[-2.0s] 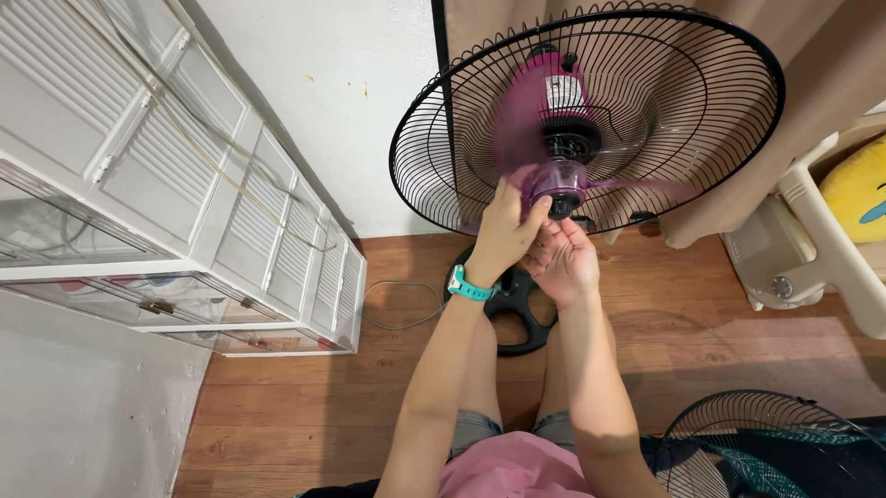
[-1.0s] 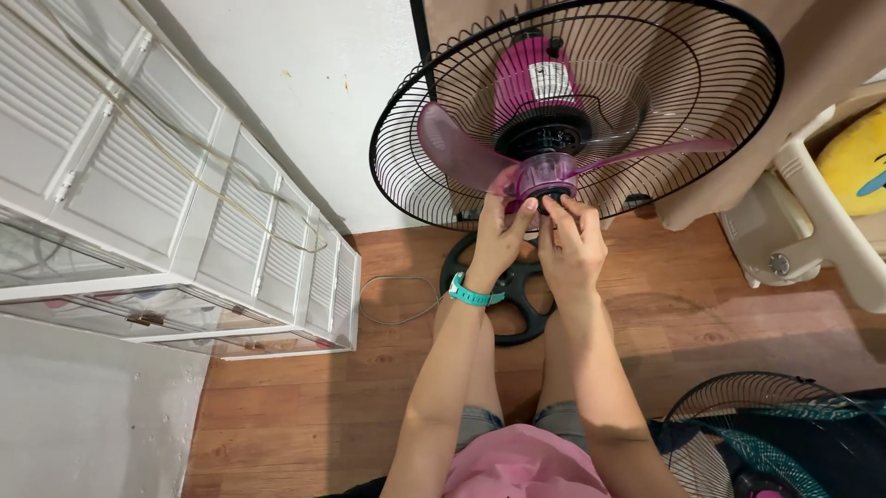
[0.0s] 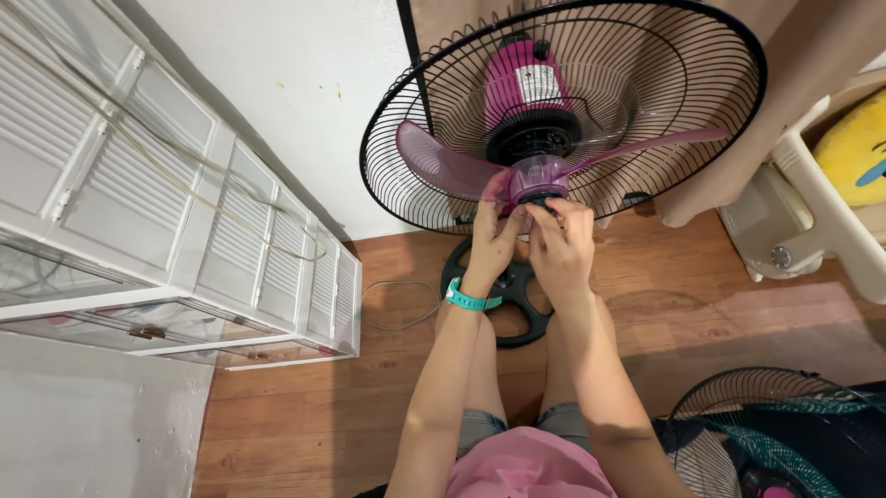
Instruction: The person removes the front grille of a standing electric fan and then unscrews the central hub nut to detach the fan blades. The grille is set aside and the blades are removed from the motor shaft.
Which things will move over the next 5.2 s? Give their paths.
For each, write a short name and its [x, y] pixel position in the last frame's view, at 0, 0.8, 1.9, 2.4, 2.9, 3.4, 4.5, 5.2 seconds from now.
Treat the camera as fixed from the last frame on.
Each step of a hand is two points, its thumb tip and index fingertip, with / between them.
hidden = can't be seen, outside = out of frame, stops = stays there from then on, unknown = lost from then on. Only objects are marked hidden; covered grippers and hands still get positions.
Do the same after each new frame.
right hand: [538, 218]/[531, 202] [559, 206]/[562, 216] [531, 219]/[537, 204] [549, 210]/[543, 216] [532, 213]/[548, 204] [538, 220]/[544, 220] [537, 223]/[531, 206] [551, 204]/[548, 216]

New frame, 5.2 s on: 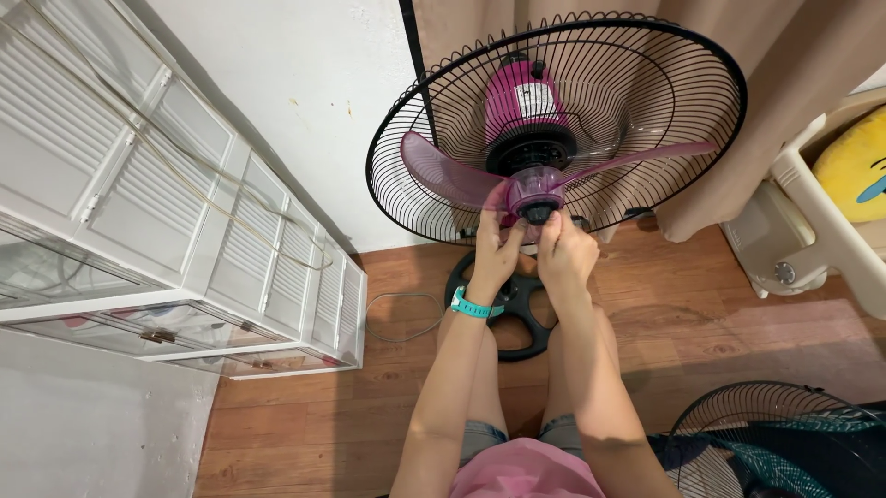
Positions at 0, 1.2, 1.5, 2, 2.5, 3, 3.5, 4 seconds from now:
right hand: [551, 213]/[548, 225] [555, 216]/[559, 222] [524, 222]/[535, 213] [552, 214]/[552, 228] [532, 226]/[535, 209] [548, 223]/[548, 236] [531, 219]/[533, 209] [565, 221]/[559, 231]

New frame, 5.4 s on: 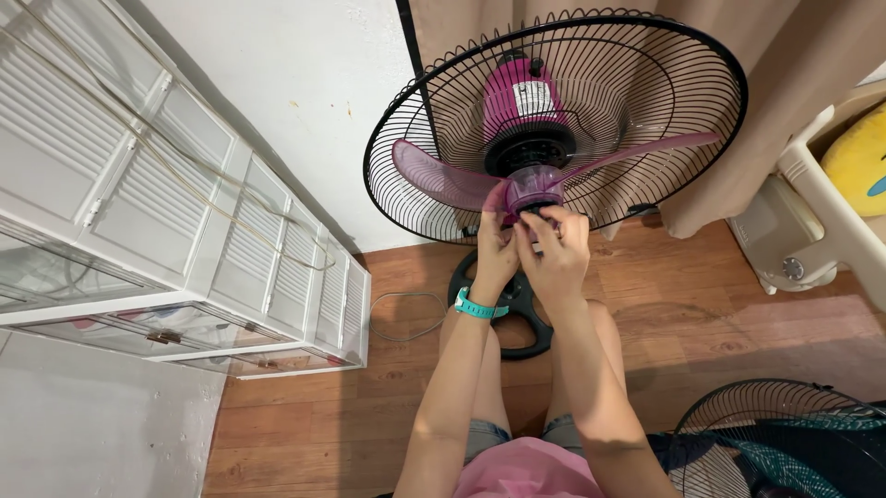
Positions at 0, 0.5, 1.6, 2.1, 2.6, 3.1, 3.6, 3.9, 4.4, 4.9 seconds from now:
right hand: [518, 224]/[527, 214] [544, 219]/[544, 225] [558, 217]/[560, 221] [532, 219]/[539, 213] [555, 224]/[557, 226] [545, 219]/[552, 211] [531, 228]/[537, 221] [522, 221]/[525, 208] [558, 223]/[556, 231] [534, 217]/[544, 211]

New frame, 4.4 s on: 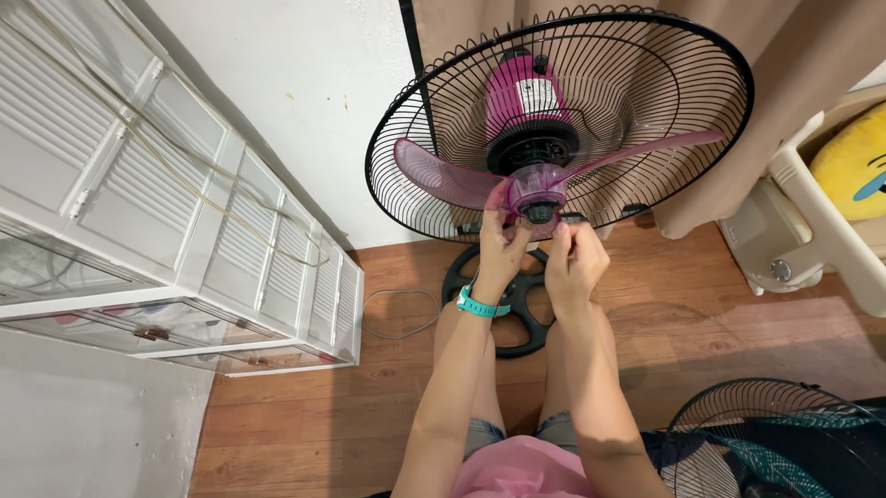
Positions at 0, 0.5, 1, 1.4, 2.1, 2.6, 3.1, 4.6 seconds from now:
left hand: [531, 218]/[507, 181] [527, 218]/[506, 179] [531, 218]/[506, 179] [526, 218]/[507, 180] [527, 221]/[504, 181] [528, 216]/[506, 180] [528, 219]/[506, 180] [543, 199]/[531, 155]
right hand: [559, 221]/[557, 229] [536, 215]/[546, 209] [540, 231]/[543, 234] [526, 216]/[534, 210] [521, 224]/[525, 216] [552, 216]/[552, 219] [526, 220]/[532, 210] [551, 221]/[559, 215]

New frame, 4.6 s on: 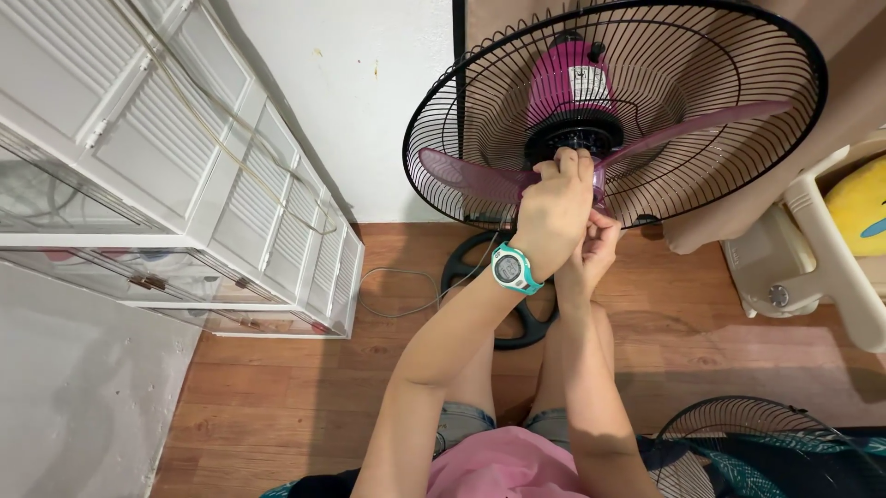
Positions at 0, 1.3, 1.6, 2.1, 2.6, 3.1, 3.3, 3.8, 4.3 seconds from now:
translucent purple fan blades: [588, 177] [565, 173] [568, 170] [566, 163] [569, 165] [570, 175] stops
left hand: [575, 194]/[572, 147] [550, 211]/[536, 166] [547, 201]/[537, 164] [551, 196]/[539, 151] [555, 197]/[539, 152] [549, 208]/[546, 156] [552, 213]/[550, 157] [554, 215]/[552, 157] [547, 211]/[547, 158]
right hand: [578, 219]/[586, 213] [558, 217]/[563, 204] [575, 207]/[584, 204] [566, 216]/[570, 197] [577, 200]/[582, 196] [574, 217]/[582, 215] [569, 218]/[575, 202] [578, 228]/[575, 231] [566, 210]/[575, 208]

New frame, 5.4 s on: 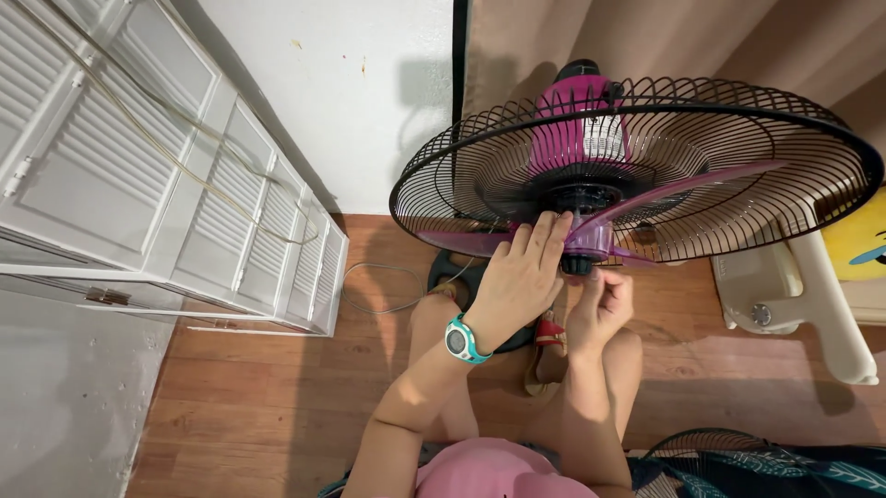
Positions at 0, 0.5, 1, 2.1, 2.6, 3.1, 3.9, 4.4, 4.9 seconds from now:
right hand: [597, 273]/[596, 277] [583, 267]/[593, 266] [584, 279]/[594, 276] [583, 270]/[590, 268] [591, 280]/[597, 286] [594, 269]/[599, 269] [588, 271]/[592, 271] [567, 281]/[579, 274] [583, 277]/[581, 276]

